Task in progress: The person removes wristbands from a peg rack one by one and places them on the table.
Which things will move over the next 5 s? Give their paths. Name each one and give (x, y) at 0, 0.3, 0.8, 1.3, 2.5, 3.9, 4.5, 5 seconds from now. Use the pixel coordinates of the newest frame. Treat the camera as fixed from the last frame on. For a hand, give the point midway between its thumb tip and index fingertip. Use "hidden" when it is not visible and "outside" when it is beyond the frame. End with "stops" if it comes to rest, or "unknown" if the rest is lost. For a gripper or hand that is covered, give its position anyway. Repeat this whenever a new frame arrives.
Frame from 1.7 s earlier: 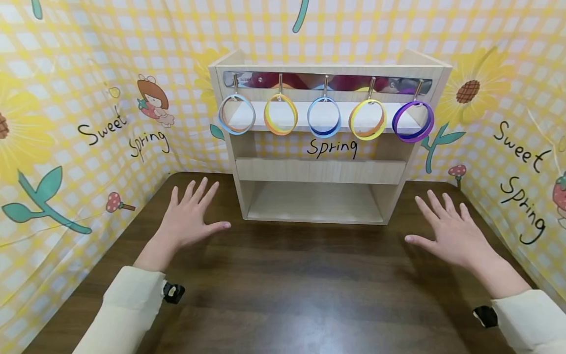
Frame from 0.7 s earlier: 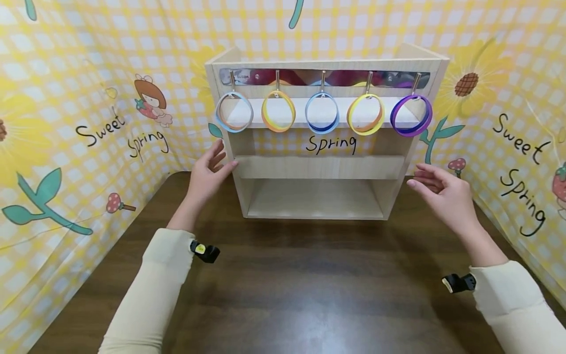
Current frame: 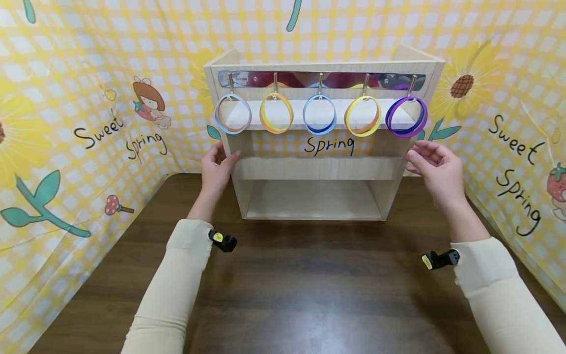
purple wristband: (406, 118) (406, 118) (406, 118) (408, 118) (401, 120) (297, 216) (276, 234) (274, 240)
right hand: (399, 149) (404, 140) (409, 132) (407, 129) (405, 123) (301, 209) (279, 227) (277, 232)

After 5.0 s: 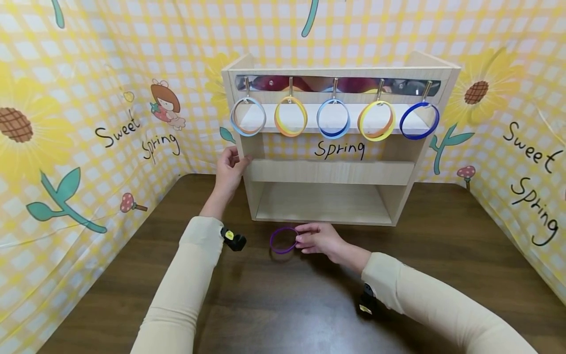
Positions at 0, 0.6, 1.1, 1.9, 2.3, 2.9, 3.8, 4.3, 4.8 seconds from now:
right hand: (287, 233) (284, 238) (283, 239) (285, 240) (294, 231) (330, 194) (403, 147) (416, 135) (417, 130)

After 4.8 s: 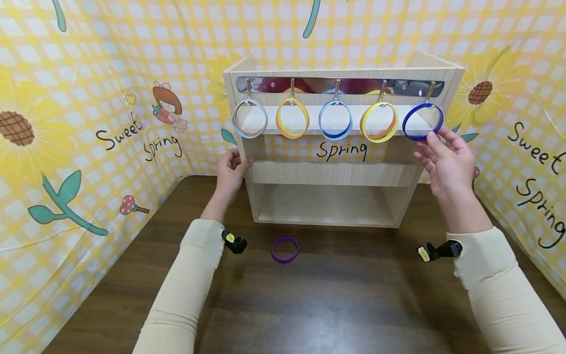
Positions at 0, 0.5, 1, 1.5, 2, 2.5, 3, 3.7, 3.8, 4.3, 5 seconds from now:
dark blue wristband: (423, 122) (423, 122) (437, 114) (426, 126) (388, 161) (355, 195) (334, 221) (320, 238) (318, 239) (314, 247) (314, 249)
right hand: (420, 131) (423, 129) (436, 124) (427, 136) (393, 167) (357, 196) (335, 217) (321, 234) (321, 235) (316, 241) (315, 245)

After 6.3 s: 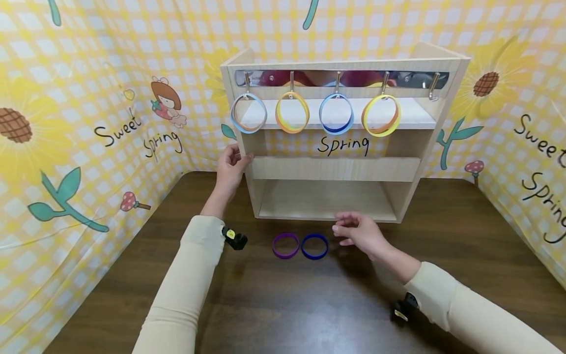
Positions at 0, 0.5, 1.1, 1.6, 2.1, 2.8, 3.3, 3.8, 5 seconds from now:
yellow wristband: (381, 116) (381, 116) (381, 116) (381, 116) (383, 115) (387, 108) (386, 116) (373, 153) (353, 226)
right hand: (324, 222) (345, 184) (368, 151) (375, 134) (377, 129) (386, 119) (386, 126) (378, 156) (355, 224)

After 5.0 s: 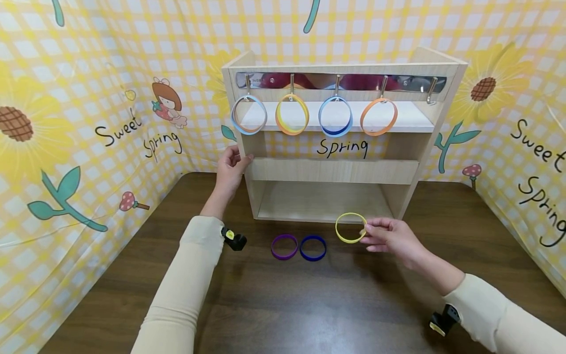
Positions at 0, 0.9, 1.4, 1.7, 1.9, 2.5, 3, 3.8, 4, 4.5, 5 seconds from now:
yellow wristband: (351, 228) (346, 247) (343, 250) stops
right hand: (353, 226) (347, 245) (344, 247) (344, 247) (343, 247) (346, 244) (353, 220) (376, 152) (380, 140) (378, 127) (374, 127)

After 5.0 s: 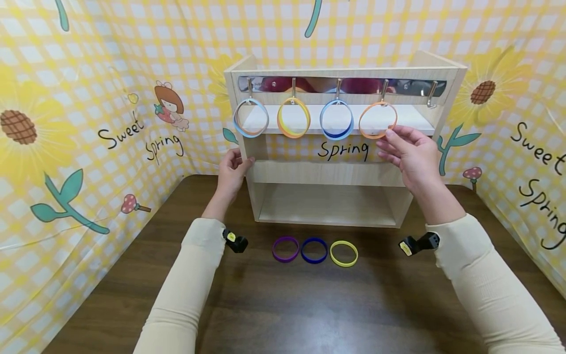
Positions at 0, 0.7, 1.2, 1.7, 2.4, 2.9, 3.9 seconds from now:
orange wristband: (378, 120) (388, 112) (401, 117) (404, 157) (395, 199) (386, 222) (377, 249)
right hand: (375, 129) (391, 119) (404, 126) (407, 160) (397, 196) (388, 219) (377, 244)

